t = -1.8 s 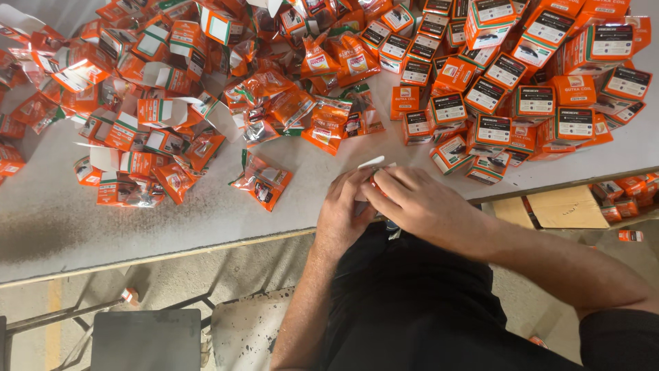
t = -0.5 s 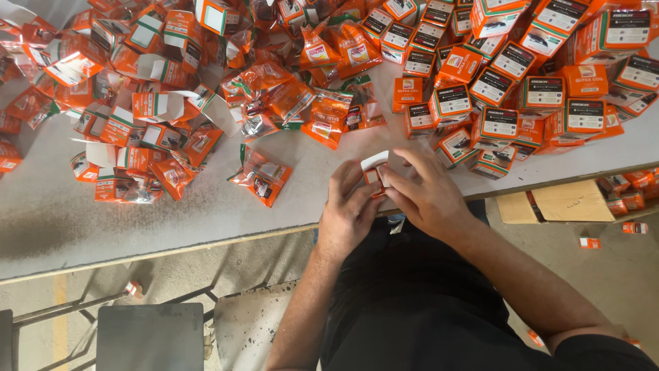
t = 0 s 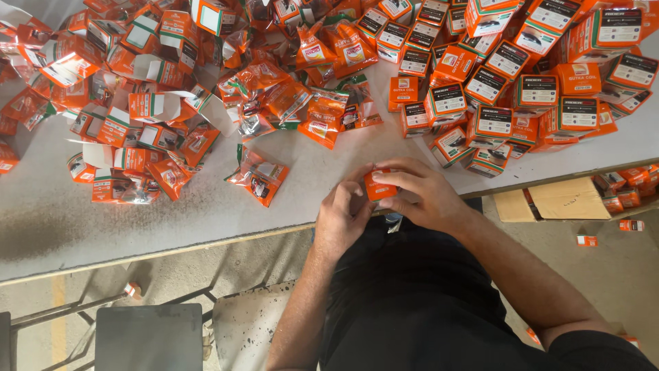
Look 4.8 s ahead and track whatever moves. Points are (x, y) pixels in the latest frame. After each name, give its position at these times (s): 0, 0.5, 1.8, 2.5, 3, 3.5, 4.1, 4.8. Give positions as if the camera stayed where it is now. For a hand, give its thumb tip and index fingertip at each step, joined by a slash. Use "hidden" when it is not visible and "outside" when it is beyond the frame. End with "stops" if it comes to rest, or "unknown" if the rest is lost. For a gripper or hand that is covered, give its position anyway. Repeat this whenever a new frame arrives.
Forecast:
small orange carton: (380, 184) (378, 180) (414, 148) stops
small orange carton: (208, 15) (208, 15) (200, 11) (376, 185) (377, 188) (362, 184) (376, 185) (381, 183)
orange plastic parts packet: (323, 115) (323, 115) (390, 205) (397, 202) (406, 192) (372, 176) (379, 192) hidden
left hand: (376, 200)/(357, 190) (375, 205)/(369, 201) (215, 2)/outside (382, 216)/(370, 188) (378, 208)/(357, 196) (379, 205)/(358, 168) (384, 209)/(364, 180) (377, 210)/(376, 188)
right hand: (387, 199)/(379, 179) (391, 204)/(382, 184) (376, 199)/(379, 199) (379, 202)/(386, 186) (393, 187)/(397, 179) (378, 205)/(377, 186) (384, 200)/(376, 179) (377, 215)/(380, 175)

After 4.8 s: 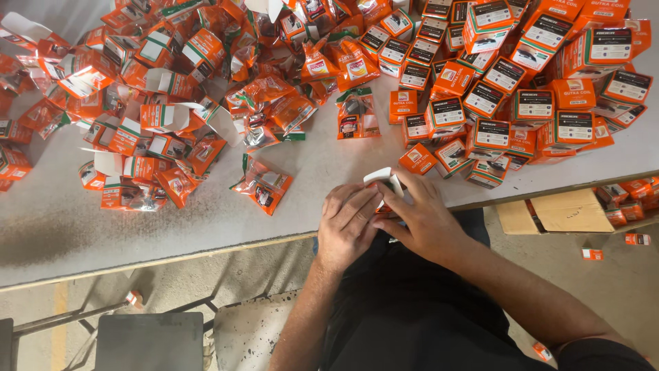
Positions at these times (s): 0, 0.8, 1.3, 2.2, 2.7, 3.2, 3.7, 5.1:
small orange carton: (382, 192) (378, 202) (378, 198) (452, 136) stops
small orange carton: (165, 117) (165, 117) (165, 117) (165, 117) (157, 117) (353, 189) (373, 197) (377, 188)
orange plastic parts packet: (258, 96) (258, 96) (258, 96) (258, 90) (355, 193) (397, 206) (409, 198) (377, 190)
left hand: (378, 218)/(377, 197) (379, 217)/(356, 203) (379, 219)/(371, 205) (262, 101)/(245, 75) (212, 123)/(211, 96) (352, 212)/(340, 187) (368, 226)/(358, 204) (375, 217)/(370, 194)
right hand: (378, 223)/(381, 184) (389, 221)/(378, 197) (388, 219)/(382, 203) (399, 228)/(397, 220) (352, 194)/(349, 178) (376, 215)/(392, 197) (393, 192)/(396, 183) (383, 213)/(380, 187)

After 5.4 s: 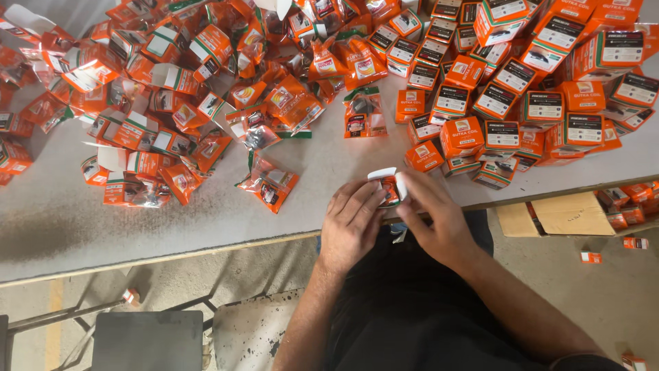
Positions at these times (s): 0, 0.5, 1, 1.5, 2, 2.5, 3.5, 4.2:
small orange carton: (387, 189) (386, 193) (382, 194) (384, 188) (430, 137) stops
small orange carton: (213, 107) (213, 107) (213, 107) (213, 107) (213, 107) (213, 107) (388, 187) (391, 198)
orange plastic parts packet: (293, 104) (293, 104) (293, 104) (293, 104) (288, 94) (410, 191) (404, 214) (425, 202)
left hand: (380, 212)/(382, 189) (381, 214)/(375, 200) (383, 210)/(367, 193) (388, 206)/(376, 193) (342, 133)/(323, 102) (388, 238)/(395, 205) (386, 216)/(370, 187) (384, 211)/(369, 206)
right hand: (398, 210)/(401, 175) (388, 198)/(390, 160) (390, 205)/(387, 194) (411, 211)/(406, 201) (422, 207)/(420, 201) (402, 205)/(408, 170) (386, 214)/(388, 193) (408, 195)/(410, 184)

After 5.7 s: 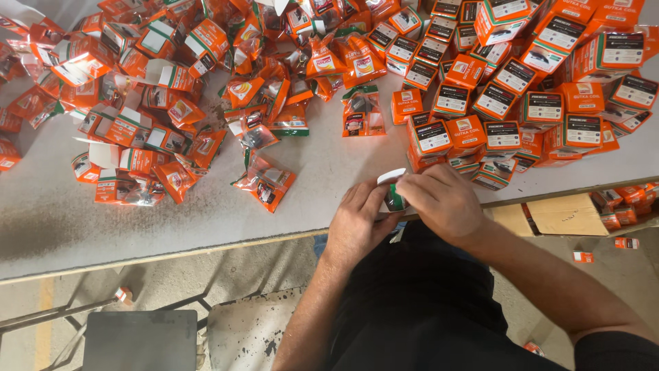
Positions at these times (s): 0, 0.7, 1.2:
left hand: (394, 216)/(388, 183) (397, 212)/(393, 195) (393, 214)/(374, 206)
right hand: (408, 196)/(400, 182) (406, 212)/(409, 179) (399, 219)/(394, 194)

